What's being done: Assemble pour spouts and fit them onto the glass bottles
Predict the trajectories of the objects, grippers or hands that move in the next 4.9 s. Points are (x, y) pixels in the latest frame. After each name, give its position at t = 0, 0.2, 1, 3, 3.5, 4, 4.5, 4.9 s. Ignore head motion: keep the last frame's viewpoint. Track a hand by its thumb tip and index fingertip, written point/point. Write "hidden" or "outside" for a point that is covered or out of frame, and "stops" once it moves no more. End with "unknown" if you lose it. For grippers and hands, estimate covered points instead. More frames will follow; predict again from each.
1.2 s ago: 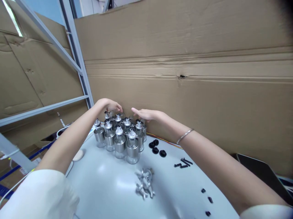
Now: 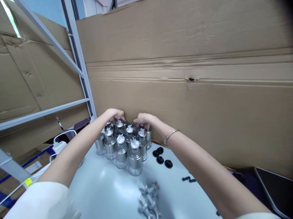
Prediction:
steel-sleeved glass bottle with pour spout: (135, 159) (135, 159) hidden (138, 136) (139, 137) stops
pair of open steel-sleeved glass bottles: hidden (118, 118) (72, 122) (107, 144) stops
pair of open steel-sleeved glass bottles: (144, 135) (143, 123) (121, 209) (130, 154) stops
cluster of glass bottles with pour spouts: (119, 142) (119, 142) (119, 142) (124, 128) stops
left hand: (125, 123)/(123, 122) (125, 114)/(120, 115) (70, 115)/(64, 109) (104, 122)/(106, 123) unknown
right hand: (133, 127)/(136, 127) (134, 115)/(138, 118) (107, 144)/(120, 147) unknown

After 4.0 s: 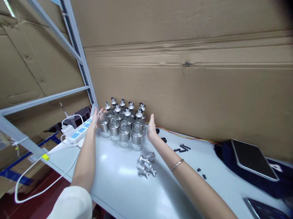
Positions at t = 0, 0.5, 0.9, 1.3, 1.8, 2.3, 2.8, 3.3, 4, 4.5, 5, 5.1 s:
silver pour spout body: hidden hidden hidden (150, 154) (186, 180) (183, 181) (187, 186) (189, 192) (186, 183) (187, 184) (191, 185) (191, 186)
small black spout tip: (192, 193) (192, 193) (192, 193) (192, 193) (192, 193) (192, 193) (192, 193) (192, 189) (192, 174) (191, 175) (197, 179) (198, 181)
left hand: (99, 106)/(105, 108) (158, 145)/(164, 145) (159, 154)/(165, 156) (153, 155)/(155, 153) (186, 177)/(182, 177) (186, 178)/(181, 180) (190, 197)/(190, 187) (187, 203)/(188, 193) (184, 194)/(192, 185) (183, 191)/(194, 187) (185, 195)/(198, 192) (184, 194)/(198, 193)
right hand: (144, 115)/(146, 112) (188, 146)/(181, 148) (187, 174)/(184, 178) (193, 165)/(193, 170) (190, 171)/(184, 171) (188, 174)/(185, 178) (191, 175)/(190, 182) (198, 192)/(192, 191) (196, 174)/(193, 175) (194, 175)/(192, 176) (198, 178)/(186, 175) (200, 179)/(188, 177)

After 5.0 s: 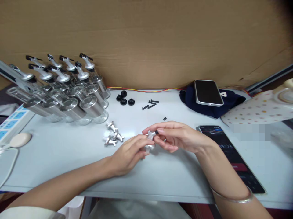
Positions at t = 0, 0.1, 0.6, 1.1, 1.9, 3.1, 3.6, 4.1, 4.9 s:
silver pour spout body: (150, 142) (150, 142) (150, 144) (147, 139) (143, 136) (135, 122) (135, 123) (137, 122) (136, 125)
small black spout tip: (157, 132) (157, 134) (155, 135) (148, 127) (144, 126) (129, 117) (128, 117) (128, 117) (131, 116)
black ribbed rubber stopper: (131, 102) (131, 102) (131, 102) (131, 102) (131, 102) (145, 124) (146, 128) (142, 128) (139, 131)
left hand: (146, 151)/(156, 145) (145, 151)/(157, 145) (148, 153)/(153, 147) (148, 150)/(154, 141) (147, 148)/(146, 136) (139, 134)/(137, 116) (135, 131)/(135, 115) (139, 138)/(138, 116) (138, 138)/(139, 120)
right hand: (156, 133)/(145, 133) (157, 133)/(147, 135) (154, 133)/(147, 137) (172, 114)/(166, 114) (144, 111)/(137, 108) (146, 125)/(148, 122) (145, 131)/(148, 126) (142, 132)/(147, 128) (142, 136)/(139, 127)

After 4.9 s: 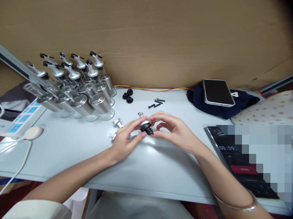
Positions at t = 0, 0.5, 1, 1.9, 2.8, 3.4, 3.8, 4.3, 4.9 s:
silver pour spout body: (145, 122) (146, 123) (148, 124) (148, 126) (148, 127) (146, 125) (147, 124) (148, 128) (149, 129)
small black spout tip: (140, 113) hidden hidden hidden hidden hidden (144, 117) (142, 119) (147, 119)
left hand: (145, 135)/(147, 117) (148, 138)/(148, 116) (147, 138)/(149, 115) (145, 138)/(151, 118) (145, 138)/(152, 123) (143, 136)/(147, 121) (144, 134)/(151, 123) (145, 134)/(154, 127) (147, 138)/(154, 129)
right hand: (150, 133)/(148, 123) (150, 134)/(148, 123) (152, 136)/(147, 124) (154, 136)/(149, 128) (154, 136)/(151, 130) (152, 135)/(151, 127) (151, 136)/(151, 125) (151, 136)/(151, 129) (151, 137)/(155, 133)

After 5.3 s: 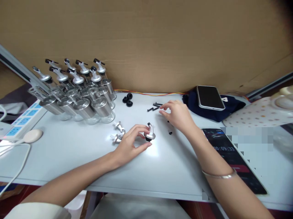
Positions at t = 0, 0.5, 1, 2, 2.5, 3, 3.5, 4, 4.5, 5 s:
silver pour spout body: (151, 134) (150, 133) (145, 129) (147, 130) (146, 130) (147, 131) (148, 132) (148, 133) stops
small black spout tip: (149, 124) (147, 124) (144, 119) (147, 121) (148, 120) (150, 122) (150, 122) (150, 123) (148, 123) (149, 125)
black ribbed rubber stopper: (149, 139) (148, 138) (144, 134) hidden hidden hidden hidden hidden hidden (143, 137)
thin black spout lever: (155, 109) (158, 109) (161, 120) (156, 126) (158, 125) (163, 122) (161, 124) (161, 126) (156, 123) (157, 127)
left hand: (150, 142)/(151, 135) (147, 139)/(154, 135) (147, 135)/(147, 131) (147, 135)/(146, 131) (144, 133)/(145, 127) (147, 135)/(149, 124) (147, 137)/(148, 124) (149, 140)/(150, 126) (148, 140)/(148, 119) (150, 141)/(153, 119)
right hand: (162, 110)/(160, 110) (159, 110)/(157, 111) (159, 119)/(154, 120) (152, 124)/(150, 123) (153, 123)/(155, 123) (154, 121)/(157, 122) (152, 123)/(154, 124) (151, 122)/(155, 126) (151, 124)/(152, 124) (151, 125)/(152, 125)

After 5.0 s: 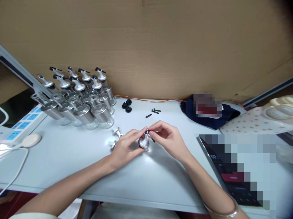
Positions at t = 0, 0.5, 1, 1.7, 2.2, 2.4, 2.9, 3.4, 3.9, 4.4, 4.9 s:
silver pour spout body: (144, 142) (144, 142) (144, 141) (144, 142) (142, 138) (141, 138) (140, 138) (140, 139) (140, 133) (142, 132) (143, 134)
small black spout tip: (146, 132) (146, 132) (146, 132) (145, 132) (141, 127) (140, 127) (137, 127) (137, 128) (139, 123) (137, 123) (138, 127)
black ribbed rubber stopper: (141, 144) (142, 146) (142, 145) (142, 147) (141, 144) (140, 143) (140, 142) (140, 140) (140, 139) (143, 138) (143, 140)
thin black spout lever: (151, 137) (148, 133) (148, 131) (147, 133) (145, 129) (145, 130) (141, 130) (141, 131) (143, 126) (143, 124) (143, 128)
left hand: (147, 148)/(150, 126) (149, 151)/(150, 127) (148, 149)/(150, 127) (149, 149)/(149, 129) (146, 145)/(142, 126) (146, 144)/(141, 126) (146, 145)/(137, 129) (146, 145)/(137, 131) (144, 141)/(137, 125) (138, 135)/(144, 131) (138, 134)/(142, 134)
right hand: (148, 132)/(149, 132) (147, 133)/(146, 132) (149, 129)/(147, 130) (149, 132)/(144, 132) (147, 134)/(142, 132) (147, 136)/(142, 131) (142, 147)/(139, 130) (143, 148)/(139, 134) (143, 141)/(144, 130) (147, 138)/(141, 132) (148, 142)/(142, 136)

